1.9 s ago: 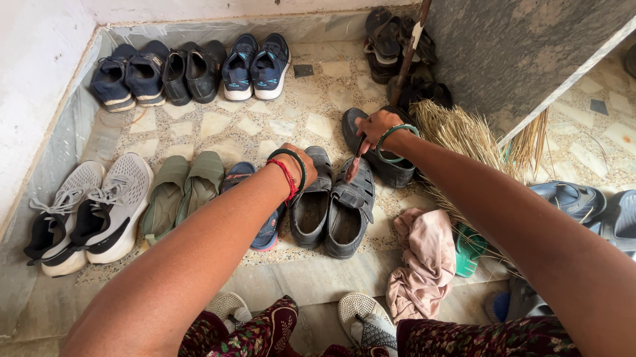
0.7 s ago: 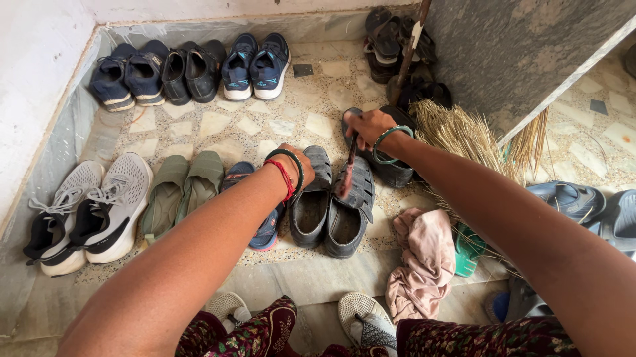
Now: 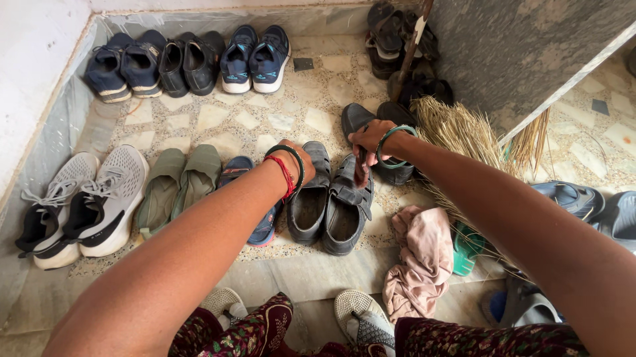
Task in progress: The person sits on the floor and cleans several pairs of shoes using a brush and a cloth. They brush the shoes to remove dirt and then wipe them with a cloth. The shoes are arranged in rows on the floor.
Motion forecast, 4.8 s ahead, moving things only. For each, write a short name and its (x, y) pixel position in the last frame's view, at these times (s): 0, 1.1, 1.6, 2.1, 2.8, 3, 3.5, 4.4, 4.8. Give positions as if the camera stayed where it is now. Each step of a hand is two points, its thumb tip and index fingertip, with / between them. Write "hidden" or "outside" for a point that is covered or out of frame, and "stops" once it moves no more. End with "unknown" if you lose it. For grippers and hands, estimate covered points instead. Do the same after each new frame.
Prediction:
small reddish brush with dark handle: (360, 167) (381, 159) (377, 166) (361, 168) (351, 161) (347, 164) (349, 164) (349, 171) (367, 185)
left hand: (291, 181)/(297, 175) (339, 160)/(336, 127) unknown
right hand: (349, 136)/(358, 155) (369, 122)/(376, 147) (364, 127)/(374, 153) (352, 136)/(365, 157) (344, 138)/(349, 154) (340, 140)/(349, 151) (345, 130)/(360, 157) (348, 123)/(353, 152) (361, 146)/(367, 169)

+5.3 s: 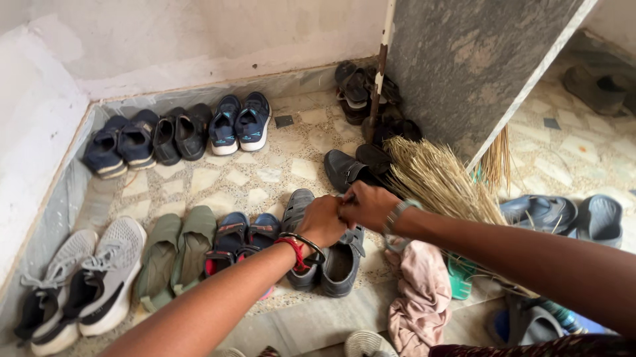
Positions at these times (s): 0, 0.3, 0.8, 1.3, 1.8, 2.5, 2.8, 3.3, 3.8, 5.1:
small reddish brush with dark handle: (348, 202) (332, 230) (324, 199) (331, 206) (305, 185) (290, 193) (286, 206) (272, 232) (273, 236) (355, 269)
left hand: (348, 218)/(347, 224) (340, 232)/(344, 230) (334, 205)/(332, 201) (338, 215)/(336, 210) (313, 189)/(314, 187) (295, 194)/(289, 194) (289, 191)/(285, 192) (277, 217)/(272, 218) (275, 217)/(267, 219) (351, 242)/(340, 250)
right hand: (342, 215)/(350, 205) (393, 335)/(383, 313) (371, 274)/(359, 254) (383, 250)/(374, 231) (379, 241)/(369, 220) (388, 255)/(384, 239) (384, 254)/(382, 238) (375, 259)/(356, 234) (369, 264)/(351, 239) (404, 270)/(389, 248)

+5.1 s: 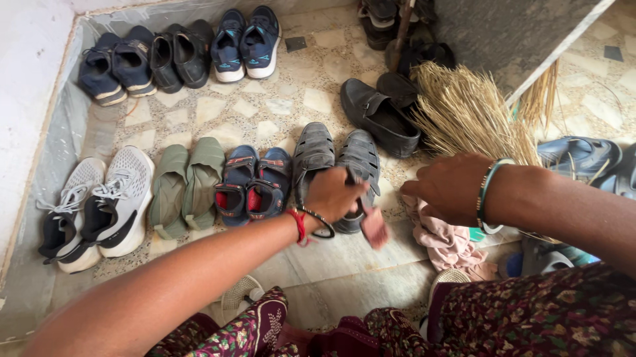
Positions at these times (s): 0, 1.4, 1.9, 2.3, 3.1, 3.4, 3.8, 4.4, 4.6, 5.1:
small reddish brush with dark handle: (368, 212) (362, 259) stops
grey strapped sandal-shoe (left of pair): (313, 164) (309, 169) (311, 165) (314, 165) (324, 178) (312, 162) (297, 123) (296, 89) (294, 76) (295, 37)
grey strapped sandal-shoe (right of pair): (358, 174) (354, 177) (356, 175) (360, 175) (356, 170) (350, 156) (334, 120) (333, 82) (330, 70) (329, 40)
left hand: (365, 185)/(352, 193) (317, 226)/(317, 223) (317, 233)/(317, 229) (320, 228)/(320, 225) (322, 187)/(320, 166) (310, 164)/(304, 146) (283, 113)/(285, 107) (295, 110)/(297, 99) (295, 96)/(297, 85) (304, 66)/(305, 59)
right hand: (422, 215)/(407, 193) (359, 245)/(341, 224) (356, 249)/(353, 232) (359, 236)/(361, 227) (362, 178)/(359, 158) (356, 153)/(355, 137) (347, 112)/(341, 101) (339, 104)/(338, 88) (337, 91)/(335, 76) (333, 78)/(330, 51)

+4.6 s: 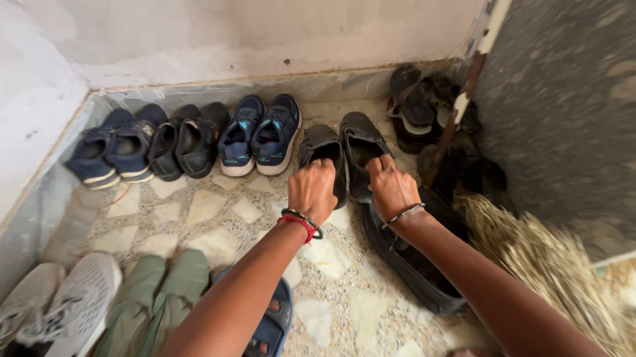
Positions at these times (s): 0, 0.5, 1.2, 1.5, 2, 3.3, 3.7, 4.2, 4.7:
grey strapped sandal-shoe (left of pair): (322, 159) (325, 107) (328, 108) (322, 99) (331, 110) stops
grey strapped sandal-shoe (right of pair): (365, 154) (362, 111) (362, 104) (355, 99) (365, 108) stops
black leather loafer (left of pair): (409, 258) (409, 258) (409, 258) (409, 258) (409, 258) (409, 258) (462, 229) (439, 211) (357, 201)
black leather loafer (right of pair): (444, 218) (444, 218) (444, 218) (444, 218) (444, 218) (444, 218) (465, 219) (436, 237) (370, 238)
straw hand broom: (542, 278) (542, 278) (542, 278) (542, 278) (542, 278) outside outside outside (512, 191)
left hand: (322, 187)/(325, 175) (334, 142)/(335, 134) (327, 133)/(330, 128) (321, 138)/(319, 114) (393, 157)/(400, 147) (490, 277)/(488, 236) (479, 249)/(473, 257) (402, 239)/(410, 232) (304, 228)/(328, 217)
right hand: (373, 185)/(373, 169) (365, 157)/(364, 127) (357, 151)/(369, 117) (358, 153)/(362, 118) (421, 154)/(418, 144) outside outside outside (525, 305)/(562, 224)

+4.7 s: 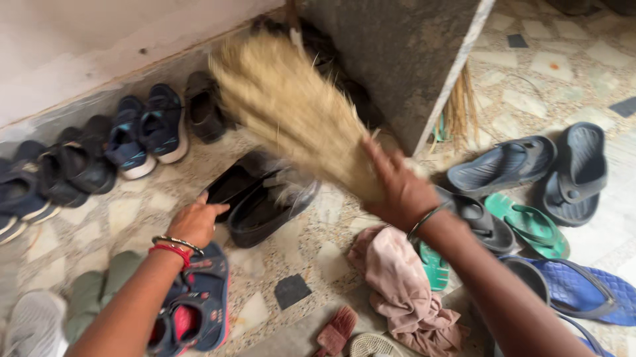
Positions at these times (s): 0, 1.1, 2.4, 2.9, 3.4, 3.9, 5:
black leather loafer (left of pair): (237, 182) (237, 199) stops
straw hand broom: (318, 134) (380, 181) (370, 171) (371, 181) (384, 187) (365, 206) (377, 205)
left hand: (205, 222)/(227, 204) (211, 230)/(215, 203) (201, 192)/(204, 180) (213, 197)/(217, 183) (202, 240)/(218, 208) (243, 252)/(265, 230) (228, 237)/(235, 230)
right hand: (372, 214)/(373, 144) (410, 247)/(423, 206) (410, 237)/(420, 199) (405, 241)/(416, 202) (403, 249)/(413, 211) (401, 264)/(411, 226) (422, 277)/(434, 240)

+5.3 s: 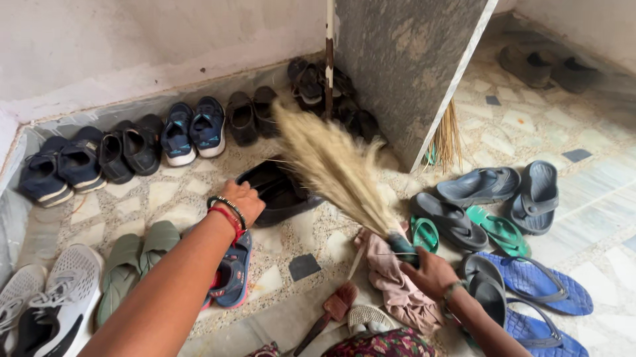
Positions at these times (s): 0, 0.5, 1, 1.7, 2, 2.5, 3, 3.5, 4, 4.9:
small reddish brush with dark handle: (329, 315) (329, 315) (326, 317) (311, 172) (320, 128) (314, 154) (300, 150) (305, 159) (309, 157) (316, 171)
black leather loafer (left of pair): (266, 178) (276, 175) (279, 170) (279, 170) (279, 170) (280, 170) (272, 171) stops
black leather loafer (right of pair): (286, 202) (294, 200) (294, 197) (294, 197) (294, 197) (300, 193) (290, 196) stops
straw hand broom: (358, 193) (392, 201) (358, 154) stops
left hand: (252, 211)/(254, 210) (258, 217)/(260, 217) (254, 282)/(259, 278) (257, 160)/(262, 157) (253, 192)/(250, 172) (281, 212)/(271, 191) (250, 217)/(247, 202) (254, 213)/(251, 199) (253, 207)/(258, 198) (256, 211)/(261, 202)
right hand: (403, 267)/(417, 250) (432, 258)/(442, 247) (337, 305)/(318, 299) (315, 188)/(311, 180) (312, 116)/(322, 108) (315, 139)/(320, 151) (305, 140)/(307, 155) (310, 135)/(319, 153) (317, 141)/(322, 156) (320, 150)/(327, 163)

